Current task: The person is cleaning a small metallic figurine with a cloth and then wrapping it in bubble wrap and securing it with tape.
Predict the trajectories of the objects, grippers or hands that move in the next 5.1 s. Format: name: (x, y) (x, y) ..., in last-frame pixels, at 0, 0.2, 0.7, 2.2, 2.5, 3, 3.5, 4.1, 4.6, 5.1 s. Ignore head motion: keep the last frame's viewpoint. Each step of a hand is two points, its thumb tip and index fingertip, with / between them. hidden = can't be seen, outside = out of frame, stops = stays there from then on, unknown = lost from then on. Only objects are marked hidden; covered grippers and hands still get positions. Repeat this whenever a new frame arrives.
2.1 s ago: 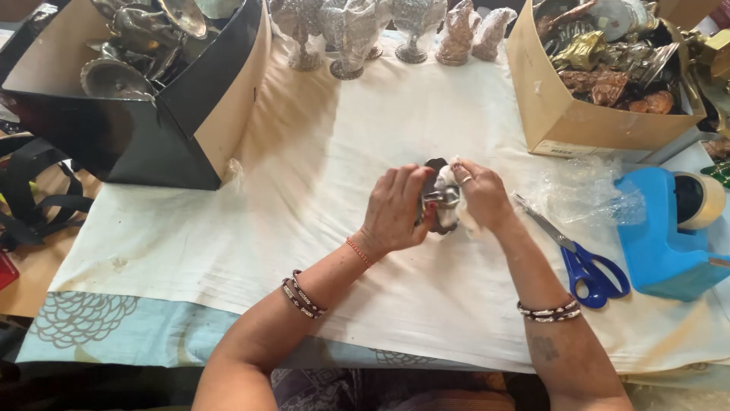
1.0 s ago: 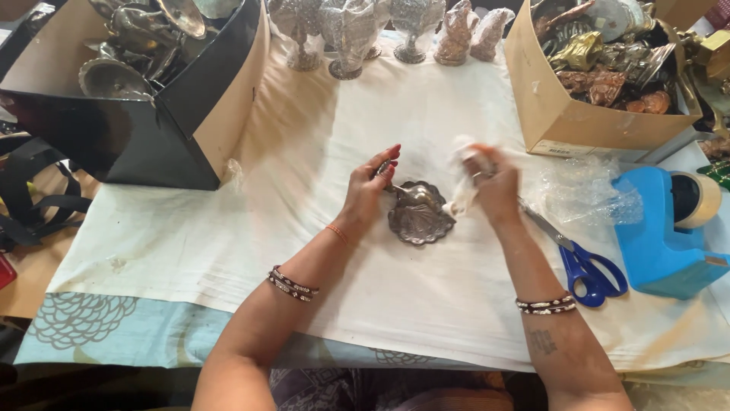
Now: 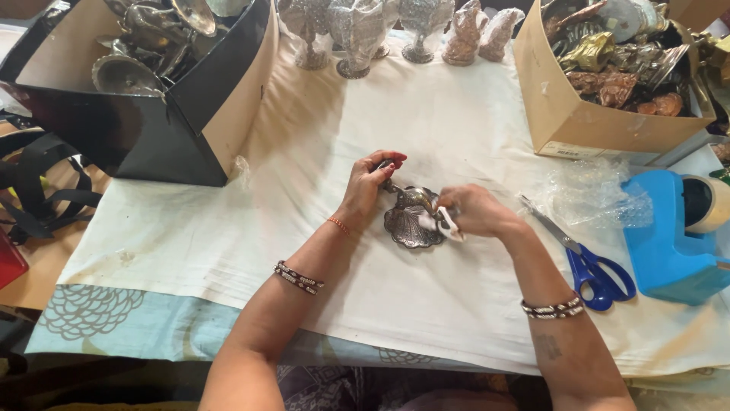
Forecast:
metal peacock figurine: (412, 210) (411, 209) (413, 209) (412, 193) (422, 193) (401, 170) (403, 172) (419, 181) (441, 193) (420, 190)
white cleaning cloth: (443, 224) (444, 229) (459, 240) (424, 208) (468, 185) (423, 188) (428, 186) (474, 149) (447, 167) (423, 181)
left hand: (392, 169)/(405, 160) (392, 169)/(404, 159) (394, 166)/(405, 162) (403, 179)/(416, 156) (403, 183)/(410, 162) (382, 159)/(378, 148) (383, 163)/(383, 151) (402, 169)/(395, 157) (428, 202)/(426, 164) (420, 198)/(418, 161)
right hand: (445, 214)/(432, 208) (444, 235)/(430, 229) (453, 226)/(447, 218) (424, 179)/(428, 172) (475, 161)/(466, 166) (414, 211)/(404, 190) (451, 196)/(433, 186) (471, 164)/(466, 152) (462, 155)/(461, 163) (426, 179)/(431, 180)

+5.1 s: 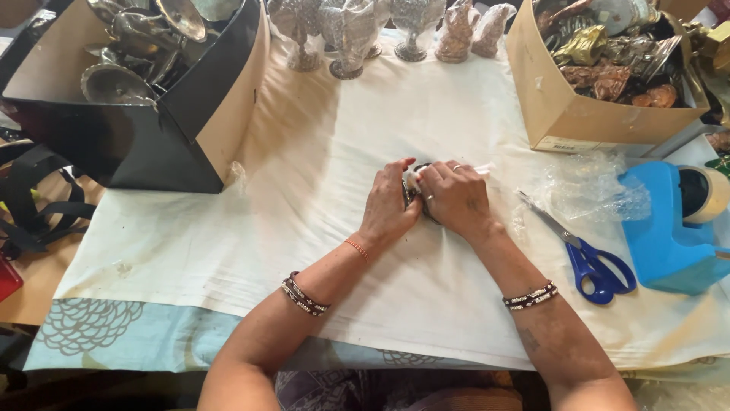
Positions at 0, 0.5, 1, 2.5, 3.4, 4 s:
metal peacock figurine: (415, 188) (448, 195) (435, 213) (429, 216) (402, 176) (416, 187)
white cleaning cloth: (417, 179) (464, 173) (440, 182) (444, 194) (424, 196) (482, 182)
left hand: (416, 197)/(411, 160) (434, 207)/(437, 176) (414, 184)/(420, 177) (411, 183)/(422, 173) (384, 165)/(372, 146) (392, 167)/(389, 147)
right hand: (420, 178)/(425, 178) (474, 162)/(469, 163) (447, 193)/(442, 180) (448, 204)/(434, 190) (420, 197)/(431, 188) (479, 164)/(477, 157)

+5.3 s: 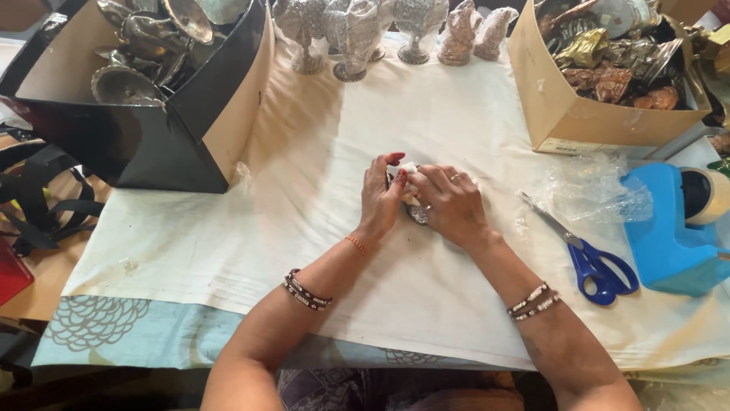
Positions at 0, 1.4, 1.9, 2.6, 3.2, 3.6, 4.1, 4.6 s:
metal peacock figurine: (414, 200) (432, 196) (426, 195) (434, 176) (422, 176) (433, 179) (405, 165) (403, 169)
white cleaning cloth: (408, 178) (457, 217) (495, 183) (470, 198) (473, 179) (478, 216) (476, 190) (422, 200)
left hand: (404, 171)/(402, 155) (425, 196)/(427, 175) (406, 178)/(403, 164) (420, 189)/(409, 159) (435, 207)/(388, 140) (444, 218)/(398, 140) (426, 181)/(372, 137) (377, 152)/(377, 150)
right hand: (419, 191)/(411, 174) (453, 170)/(441, 178) (547, 140)/(523, 148) (470, 157)/(470, 156) (496, 175)/(488, 163) (474, 187)/(488, 167) (470, 203)/(466, 183) (433, 216)/(411, 198)

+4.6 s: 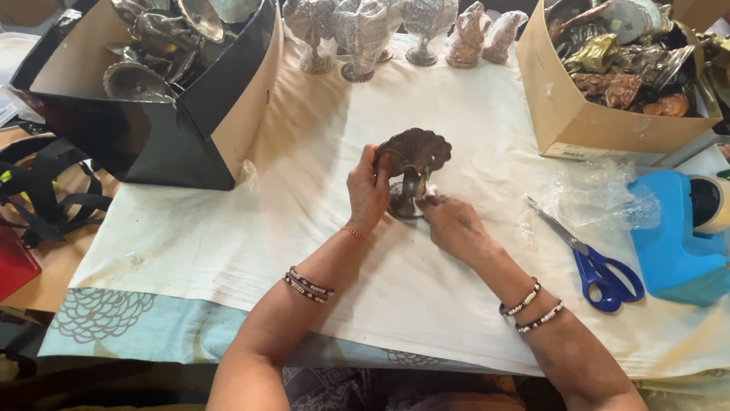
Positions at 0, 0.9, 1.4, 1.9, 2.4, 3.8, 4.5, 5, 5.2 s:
metal peacock figurine: (411, 170) (426, 168) (426, 167) (430, 178) (424, 177) (427, 177) (425, 178) (440, 154) (437, 163)
white cleaning cloth: (429, 201) (427, 202) (430, 199) (460, 223) (436, 217) (458, 230) (466, 205) (456, 209) (457, 213)
left hand: (385, 152)/(385, 150) (403, 170)/(405, 141) (405, 169)/(407, 140) (409, 171)/(411, 153) (399, 172)/(403, 148) (405, 172)/(411, 156) (411, 165)/(404, 144) (425, 175)/(386, 136) (437, 195)/(418, 163)
right hand: (439, 217)/(418, 199) (413, 217)/(416, 209) (440, 206)/(419, 206) (455, 200)/(443, 184) (438, 221)/(424, 214) (461, 213)/(441, 203) (463, 164)/(474, 148) (464, 162)/(462, 169) (469, 167)/(464, 173)

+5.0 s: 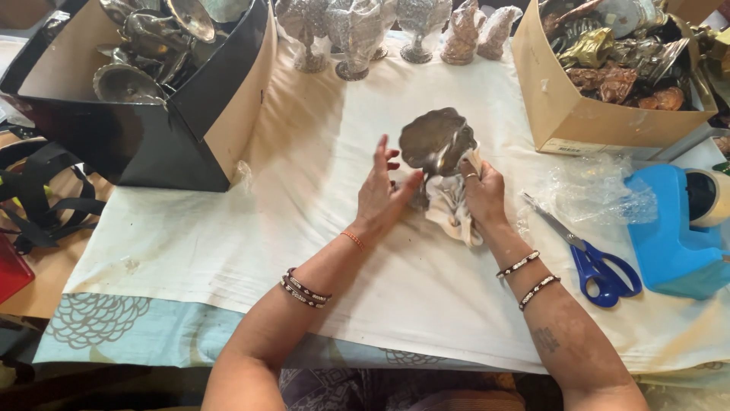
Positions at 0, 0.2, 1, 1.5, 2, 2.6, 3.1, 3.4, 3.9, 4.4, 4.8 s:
metal peacock figurine: (437, 152) (433, 162) (413, 168) (427, 179) (430, 182) (424, 208) (414, 180) (413, 181) (417, 178) (431, 211) (423, 203)
white cleaning cloth: (453, 207) (455, 211) (463, 185) (450, 182) (476, 185) (449, 218) (459, 185) (425, 197) (420, 208) (465, 175) (441, 206)
left hand: (422, 173)/(382, 134) (433, 194)/(414, 162) (405, 179)/(383, 149) (407, 188)/(399, 153) (408, 177)/(391, 148) (406, 172)/(406, 162) (392, 159)/(373, 155) (400, 168)/(380, 161) (401, 173)/(383, 160) (409, 176)/(414, 158) (398, 163)/(405, 152)
right hand: (461, 160)/(458, 167) (466, 165)/(461, 170) (480, 201)/(456, 185) (465, 178)/(465, 179) (478, 194)/(473, 179) (454, 222)/(447, 211) (458, 204)/(458, 190) (446, 200)/(419, 190) (440, 210)/(417, 198) (474, 182)/(465, 165) (457, 214)/(446, 202)

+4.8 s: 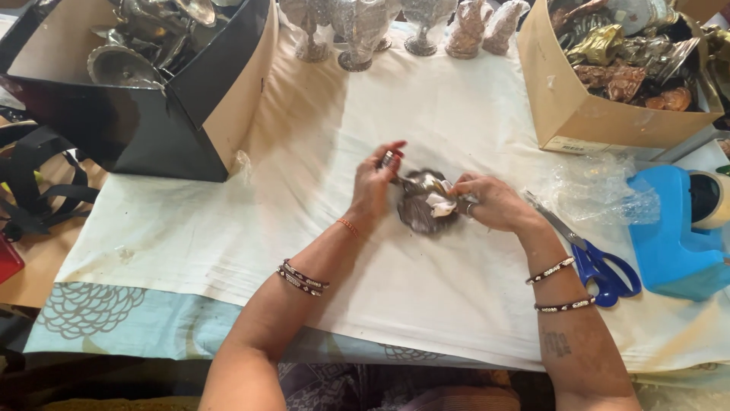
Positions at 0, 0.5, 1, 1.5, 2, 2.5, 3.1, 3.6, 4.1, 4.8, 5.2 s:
metal peacock figurine: (423, 198) (412, 174) (415, 176) (431, 214) (410, 175) (414, 177) (436, 174) (417, 186) (431, 181) (427, 110) (442, 118)
white cleaning cloth: (441, 201) (438, 187) (451, 185) (429, 178) (451, 191) (454, 188) (451, 168) (424, 165) (541, 151) (535, 155) (535, 155)
left hand: (400, 156)/(406, 145) (386, 153)/(380, 140) (390, 154)/(386, 144) (412, 169)/(422, 158) (383, 155)/(380, 142) (389, 155)/(386, 148) (447, 207)/(443, 181) (399, 159)/(394, 153) (421, 184)/(436, 152) (448, 121)/(415, 115) (461, 151)/(436, 128)
right hand: (457, 209)/(446, 197) (445, 205)/(441, 190) (465, 191)/(449, 176) (453, 202)/(430, 190) (450, 203)/(442, 190) (461, 191)/(448, 181) (460, 167)/(455, 173) (446, 173)/(427, 153) (489, 168)/(503, 140) (461, 185)/(461, 168) (463, 183)/(463, 169)

